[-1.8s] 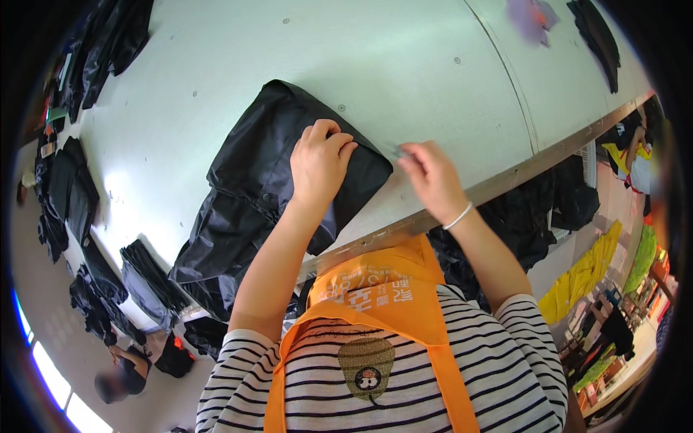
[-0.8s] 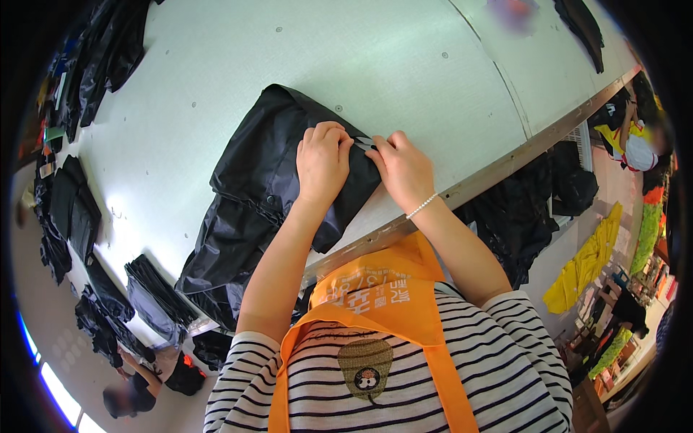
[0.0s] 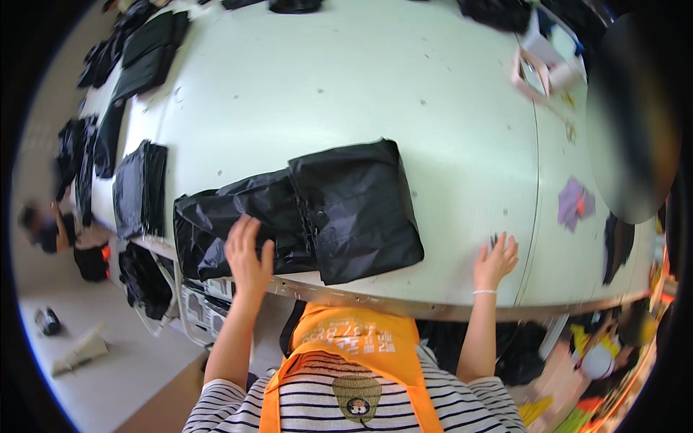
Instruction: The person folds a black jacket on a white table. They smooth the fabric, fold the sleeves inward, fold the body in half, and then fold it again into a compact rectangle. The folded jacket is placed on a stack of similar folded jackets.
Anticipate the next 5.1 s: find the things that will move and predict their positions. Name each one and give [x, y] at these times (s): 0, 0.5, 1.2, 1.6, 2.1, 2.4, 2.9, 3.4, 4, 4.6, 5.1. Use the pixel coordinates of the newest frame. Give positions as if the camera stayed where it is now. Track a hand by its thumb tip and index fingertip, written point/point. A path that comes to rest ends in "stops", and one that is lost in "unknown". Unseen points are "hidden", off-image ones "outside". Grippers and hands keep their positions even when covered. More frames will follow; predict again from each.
folded black garment: [146, 65] [146, 65] [146, 65] [146, 71] [143, 84] [157, 100] [155, 104] [241, 194] [324, 212] [317, 204] [297, 205]
folded black garment: hidden hidden hidden hidden [120, 90] [143, 101] [138, 87] [163, 104] stops
left hand: [270, 245]/[258, 228] [242, 210]/[223, 192] [156, 141]/[148, 136] [150, 146]/[149, 141] [147, 147]/[147, 143] [148, 144]/[148, 141] [145, 146]/[165, 137] [205, 200]/[229, 193] [251, 201]/[266, 206] [261, 205]/[266, 203] [211, 221]/[184, 219]
right hand: [484, 246]/[498, 232] [321, 204]/[310, 171] [230, 94]/[233, 88] [165, 65]/[181, 64] [164, 85]/[173, 85] [187, 106]/[195, 107] [188, 101]/[193, 99] [324, 219]/[356, 188] [391, 273]/[404, 252] [348, 275]/[350, 264] [319, 221]/[315, 186]

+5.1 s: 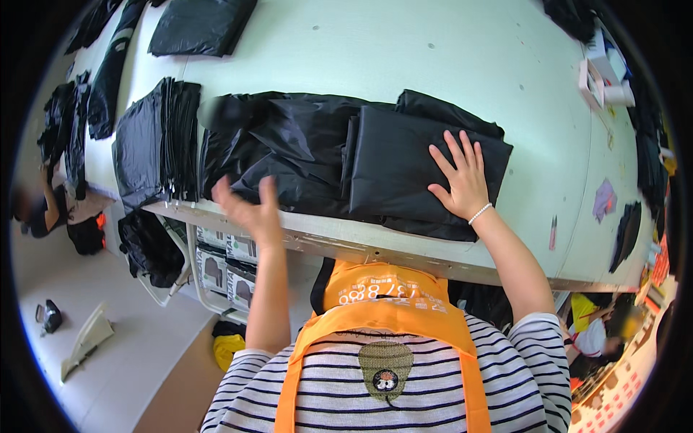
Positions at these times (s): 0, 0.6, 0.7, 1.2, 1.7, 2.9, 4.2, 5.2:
black jacket: [314, 152] [290, 149] [294, 151] [319, 166] [322, 168] [294, 140] [424, 204] [426, 196]
left hand: [274, 179]/[235, 179] [202, 184]/[194, 180] [210, 178]/[190, 179] [339, 122]/[351, 115] [349, 103]/[348, 111] [267, 183]/[273, 174] [405, 268]/[373, 227] [406, 238]/[361, 221]

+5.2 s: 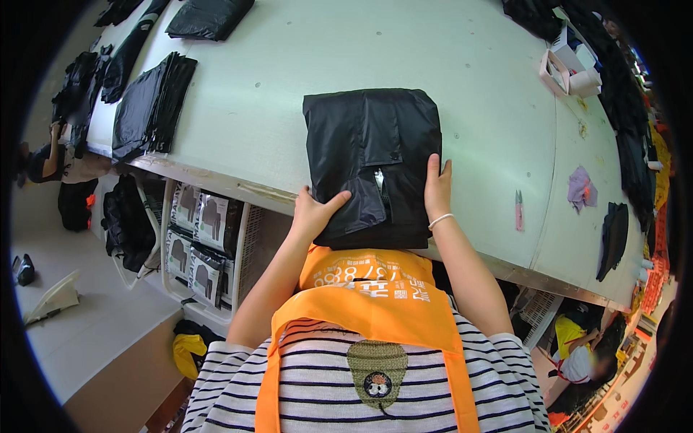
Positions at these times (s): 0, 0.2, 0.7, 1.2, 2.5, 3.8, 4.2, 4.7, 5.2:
black jacket: [372, 165] [373, 167] [352, 132] [299, 91] [300, 94] [280, 189] [305, 159] [301, 153] [303, 212]
black storage bag with printed front: [146, 106] [146, 106] [146, 106] [146, 106] [138, 110] [308, 85] [313, 75] [309, 65] [291, 95]
left hand: [344, 194]/[305, 183] [350, 197]/[340, 193] [330, 170]/[314, 156] [297, 164]/[302, 147] [166, 103]/[168, 95] [304, 110]/[308, 110] [251, 117]/[259, 99] [252, 123]/[248, 128] [267, 204]/[270, 188]
right hand: [429, 154]/[448, 159] [429, 152]/[440, 156] [363, 151]/[350, 129] [286, 128]/[309, 105] [297, 127]/[307, 100] [289, 251]/[293, 219] [297, 186]/[317, 169] [302, 185]/[321, 167] [308, 175]/[323, 168]

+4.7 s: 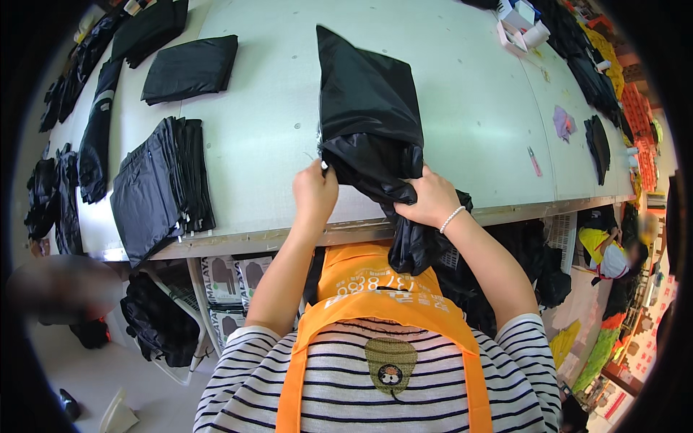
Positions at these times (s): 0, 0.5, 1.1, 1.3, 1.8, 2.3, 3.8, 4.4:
black jacket: [384, 179] [411, 228] [380, 235] [396, 206] [405, 191] [364, 165] [446, 154] [440, 161]
black storage bag with printed front: [368, 95] [358, 127] [383, 119] [418, 122] [425, 109] [387, 104] [407, 106] [407, 114]
left hand: [327, 164]/[321, 171] [387, 233]/[378, 218] [418, 208]/[425, 198] [358, 206]/[368, 154] [359, 179]/[370, 139] [377, 182]/[382, 170] [409, 154]/[449, 135] [416, 180]/[445, 174]
right hand: [401, 205]/[405, 185] [404, 195]/[411, 185] [384, 175]/[393, 154] [408, 154]/[421, 137] [426, 124]/[443, 110] [366, 136]/[380, 129] [426, 180]/[427, 174] [459, 188]/[466, 183]

